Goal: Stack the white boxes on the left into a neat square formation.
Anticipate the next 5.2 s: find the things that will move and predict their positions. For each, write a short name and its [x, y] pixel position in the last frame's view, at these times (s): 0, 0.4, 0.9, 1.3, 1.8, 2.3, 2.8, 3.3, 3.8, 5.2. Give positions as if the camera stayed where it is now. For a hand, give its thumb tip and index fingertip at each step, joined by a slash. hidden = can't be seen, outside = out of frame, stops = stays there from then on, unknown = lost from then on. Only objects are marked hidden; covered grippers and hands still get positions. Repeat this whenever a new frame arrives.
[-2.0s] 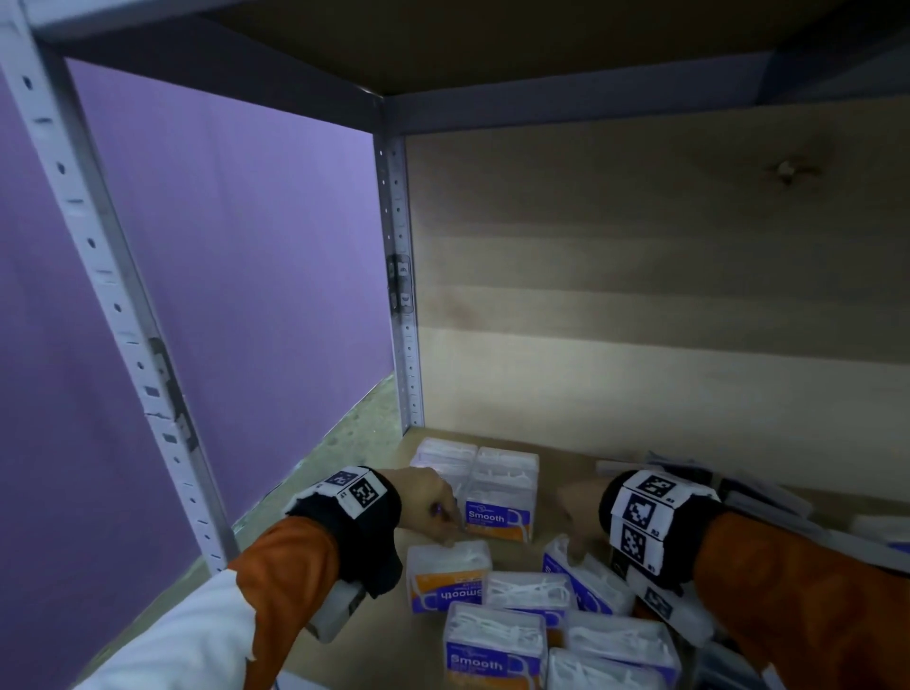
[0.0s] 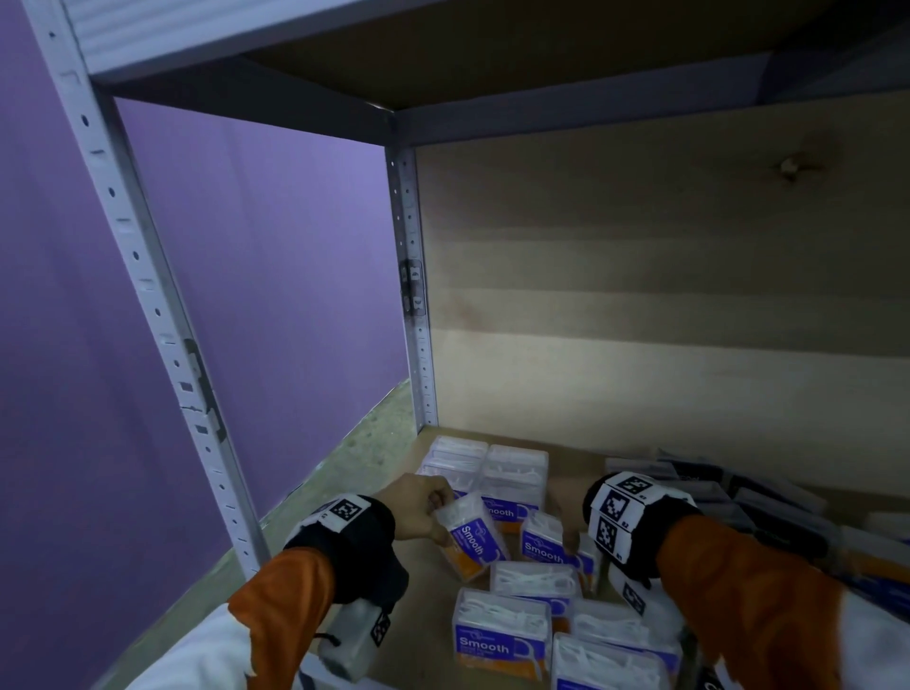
white Smooth floss box: [471, 535] [450, 543] [436, 555] [440, 550] [443, 516] [442, 516] [442, 514] [443, 514] [439, 505] [439, 505]
white Smooth floss box: [557, 546] [558, 546] [559, 545] [541, 541] [506, 526] [502, 525] [505, 529] [505, 528] [502, 512] [502, 512]
white Smooth floss box: [536, 588] [536, 588] [536, 588] [536, 588] [536, 588] [536, 588] [536, 588] [536, 588] [534, 586] [518, 562]
white Smooth floss box: [502, 633] [502, 633] [502, 633] [502, 633] [502, 633] [502, 633] [502, 633] [502, 633] [502, 633] [429, 556]
left hand: [453, 537]/[454, 505] [419, 562]/[424, 522] [411, 572]/[413, 530] [426, 550]/[443, 516] [425, 510]/[440, 498] [424, 509]/[442, 492] [426, 507]/[447, 486] [430, 508]/[448, 480] [482, 587]/[487, 574] [404, 553]/[423, 519]
right hand: [560, 535]/[550, 497] [558, 539]/[551, 514] [572, 550]/[575, 542] [557, 544]/[554, 529] [526, 536]/[540, 520] [520, 534]/[536, 518] [519, 525]/[521, 495] [520, 519]/[518, 496] [536, 582]/[529, 555] [533, 563]/[544, 532]

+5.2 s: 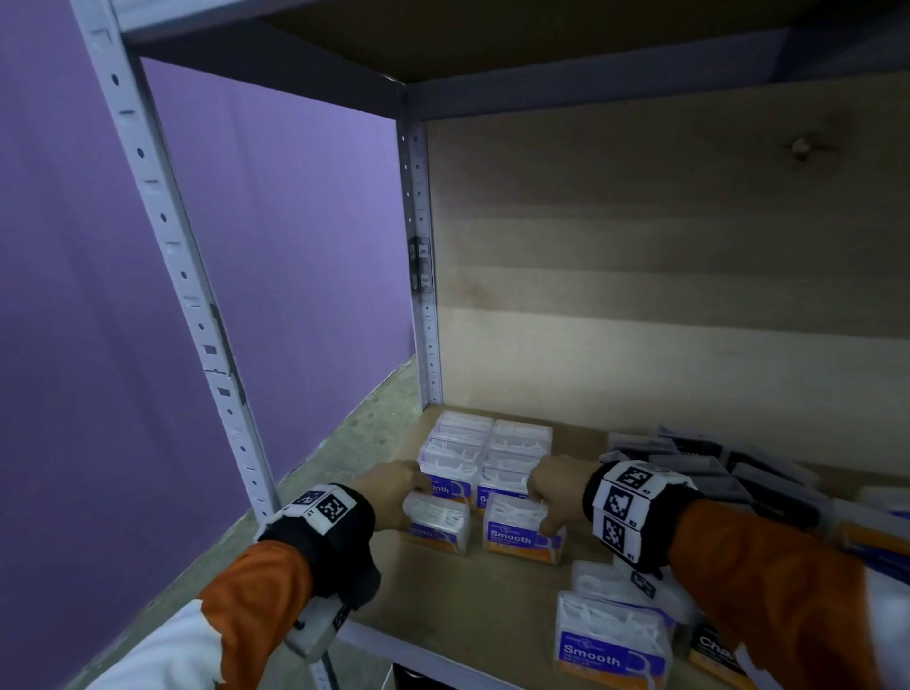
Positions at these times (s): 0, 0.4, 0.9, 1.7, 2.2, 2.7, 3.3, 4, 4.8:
white Smooth floss box: [523, 528] [511, 523] [509, 520] [509, 520] [507, 511] stops
white Smooth floss box: [437, 522] [441, 506] [440, 504] stops
white Smooth floss box: [620, 585] [620, 585] [620, 585] [620, 585] [620, 585] [620, 585] [604, 599] [599, 600] [512, 566]
white Smooth floss box: [613, 640] [613, 640] [613, 640] [613, 640] [613, 640] [602, 635] [518, 615] [488, 605] [431, 548]
left hand: [413, 519]/[431, 488] [423, 499]/[436, 477] [417, 498]/[437, 478] [419, 494]/[434, 471] [480, 524]/[500, 503] [571, 630]/[566, 581] [492, 609]/[495, 568] [480, 599]/[490, 557] [412, 550]/[429, 505]
right hand: [538, 529]/[547, 501] [523, 523]/[545, 502] [520, 521]/[537, 497] [519, 513]/[522, 485] [575, 532]/[563, 518] [655, 611]/[641, 575] [630, 603]/[631, 578] [628, 609]/[622, 571] [531, 576]/[531, 539]

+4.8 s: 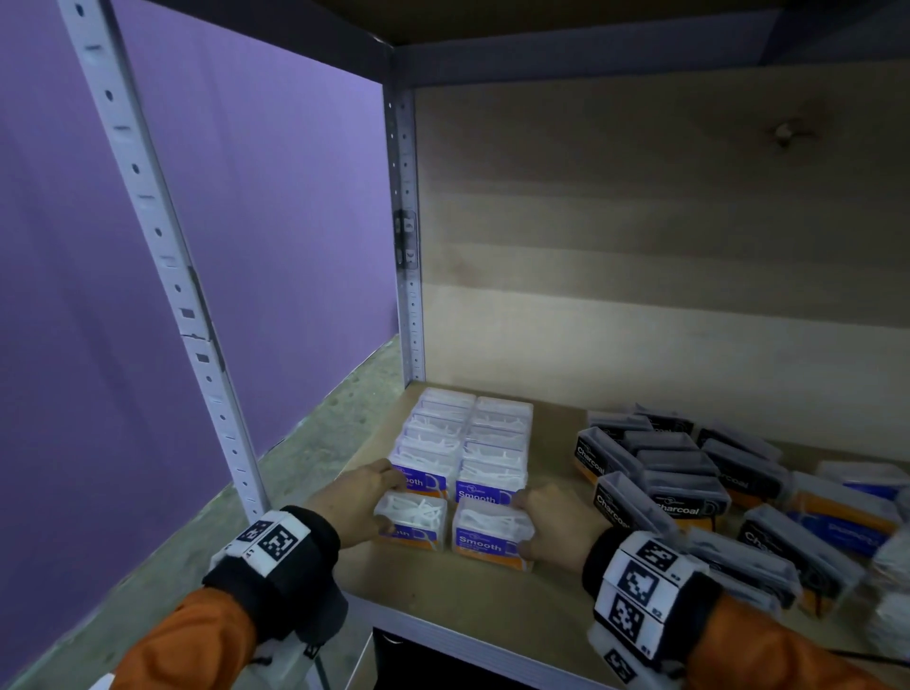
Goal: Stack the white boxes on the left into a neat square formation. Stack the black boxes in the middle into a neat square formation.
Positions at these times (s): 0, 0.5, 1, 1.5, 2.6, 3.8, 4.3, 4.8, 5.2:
white Smooth floss box: [492, 534] [479, 518] stops
white Smooth floss box: [412, 519] [410, 505] [413, 498] [412, 499] [428, 509] [419, 493] stops
black Charcoal floss box: [633, 509] [633, 509] [633, 509] [633, 509] [633, 509] [645, 515] [649, 517] stops
left hand: [393, 520]/[411, 477] [392, 504]/[407, 468] [395, 498]/[411, 465] [398, 488]/[415, 458] [457, 479]/[465, 453] [651, 524]/[633, 507] [656, 522]/[637, 507] stops
right hand: [510, 543]/[511, 509] [499, 525]/[495, 492] [498, 520]/[494, 485] [500, 514]/[495, 487] [558, 529]/[551, 500] [693, 618]/[697, 523] stops

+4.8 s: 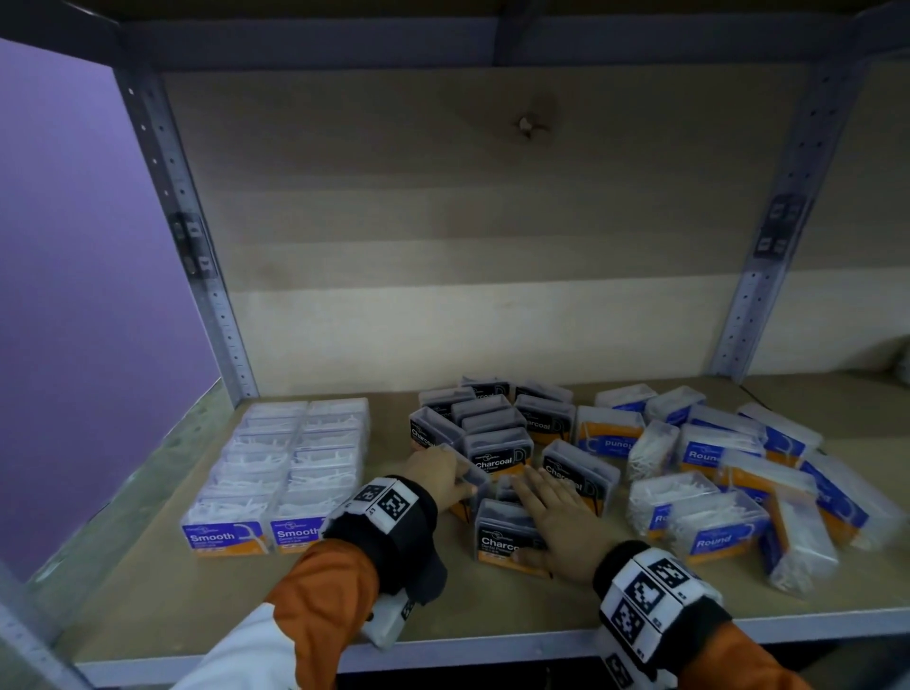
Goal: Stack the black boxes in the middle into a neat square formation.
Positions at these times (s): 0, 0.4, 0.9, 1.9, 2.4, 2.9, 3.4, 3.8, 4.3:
black Charcoal floss box: [509, 538] [509, 538] [509, 538] [509, 538] [518, 536] [496, 552] stops
black Charcoal floss box: [508, 491] [508, 491] [508, 491] [537, 492] [529, 497] [508, 510] stops
black Charcoal floss box: [465, 479] [466, 480] [465, 484] [462, 488] [438, 502] [420, 518] stops
black Charcoal floss box: [580, 474] [580, 474] [580, 474] [580, 474] [580, 474] [580, 474] [570, 476] [573, 479] [574, 500]
left hand: [472, 481]/[459, 478] [472, 482]/[464, 475] [474, 485]/[466, 476] [441, 469]/[473, 451] [439, 497]/[452, 467] [427, 509]/[431, 480] [450, 477]/[454, 456] [429, 424]/[429, 405] [439, 439]/[439, 434]
right hand: [508, 548]/[506, 467] [508, 549]/[506, 469] [508, 548]/[506, 470] [559, 491]/[536, 467] [553, 509]/[538, 489] [530, 515]/[509, 478] [560, 483]/[547, 464] [584, 475]/[583, 455] [591, 497]/[581, 467]

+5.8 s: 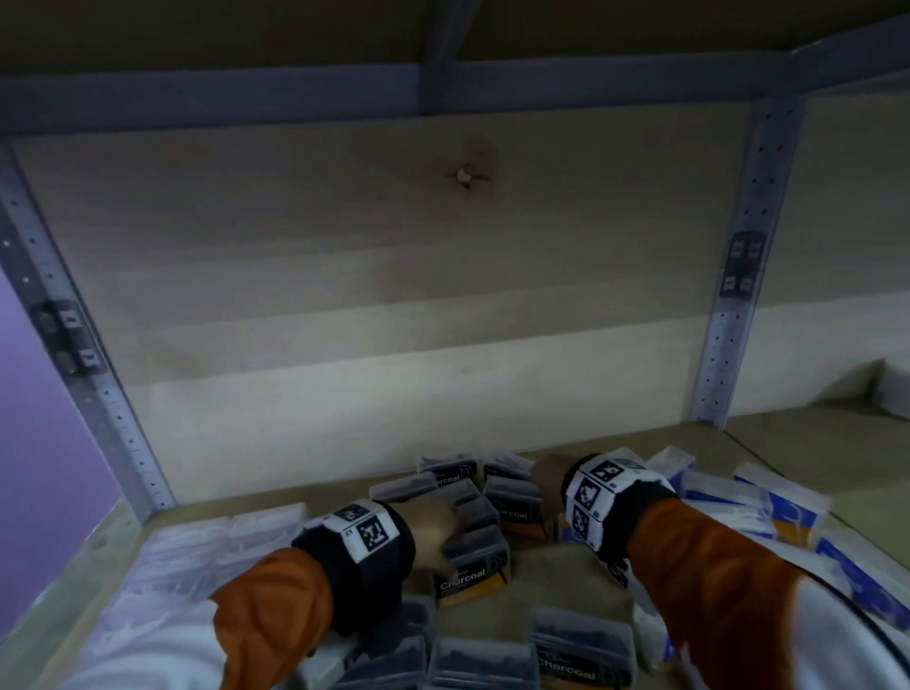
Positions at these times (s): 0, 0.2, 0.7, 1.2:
black Charcoal floss box: [472, 566] [472, 566] [472, 588] [476, 591]
black Charcoal floss box: [516, 506] [516, 507] [513, 512] [528, 542]
left hand: [458, 569]/[451, 537] [457, 567]/[447, 543] [454, 590]/[451, 565] [460, 590]/[465, 557]
right hand: [544, 502]/[544, 491] [547, 501]/[565, 496] [532, 504]/[518, 471] [536, 553]/[543, 534]

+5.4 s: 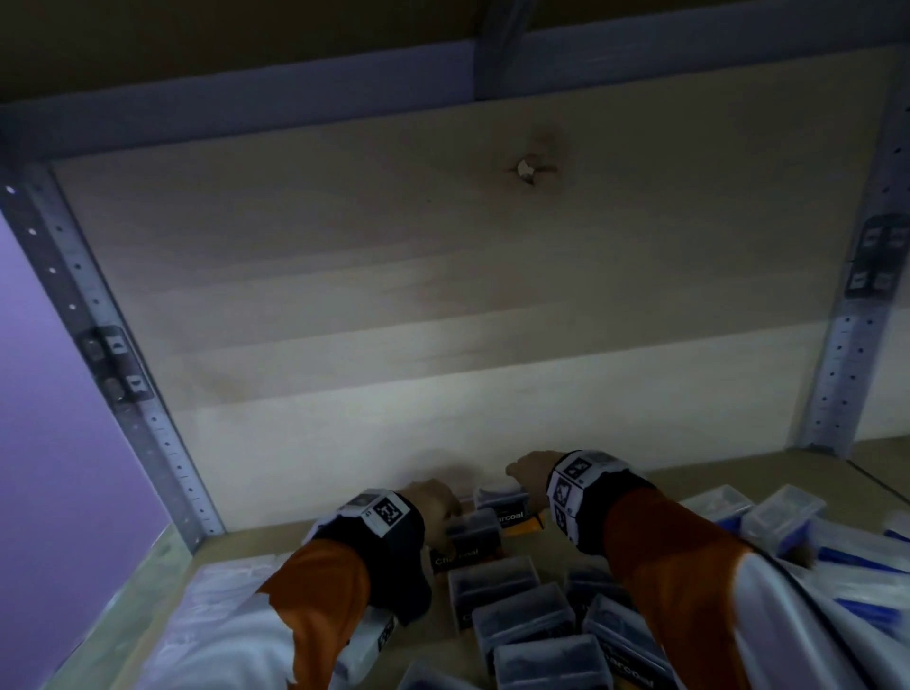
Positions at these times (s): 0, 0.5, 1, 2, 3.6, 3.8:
black Charcoal floss box: [493, 586] [493, 586] [493, 586] [493, 586] [465, 587] [461, 587]
black Charcoal floss box: hidden [517, 515] [533, 527] stops
black Charcoal floss box: [594, 586] [594, 586] [594, 586] [594, 586] [578, 574] [555, 569]

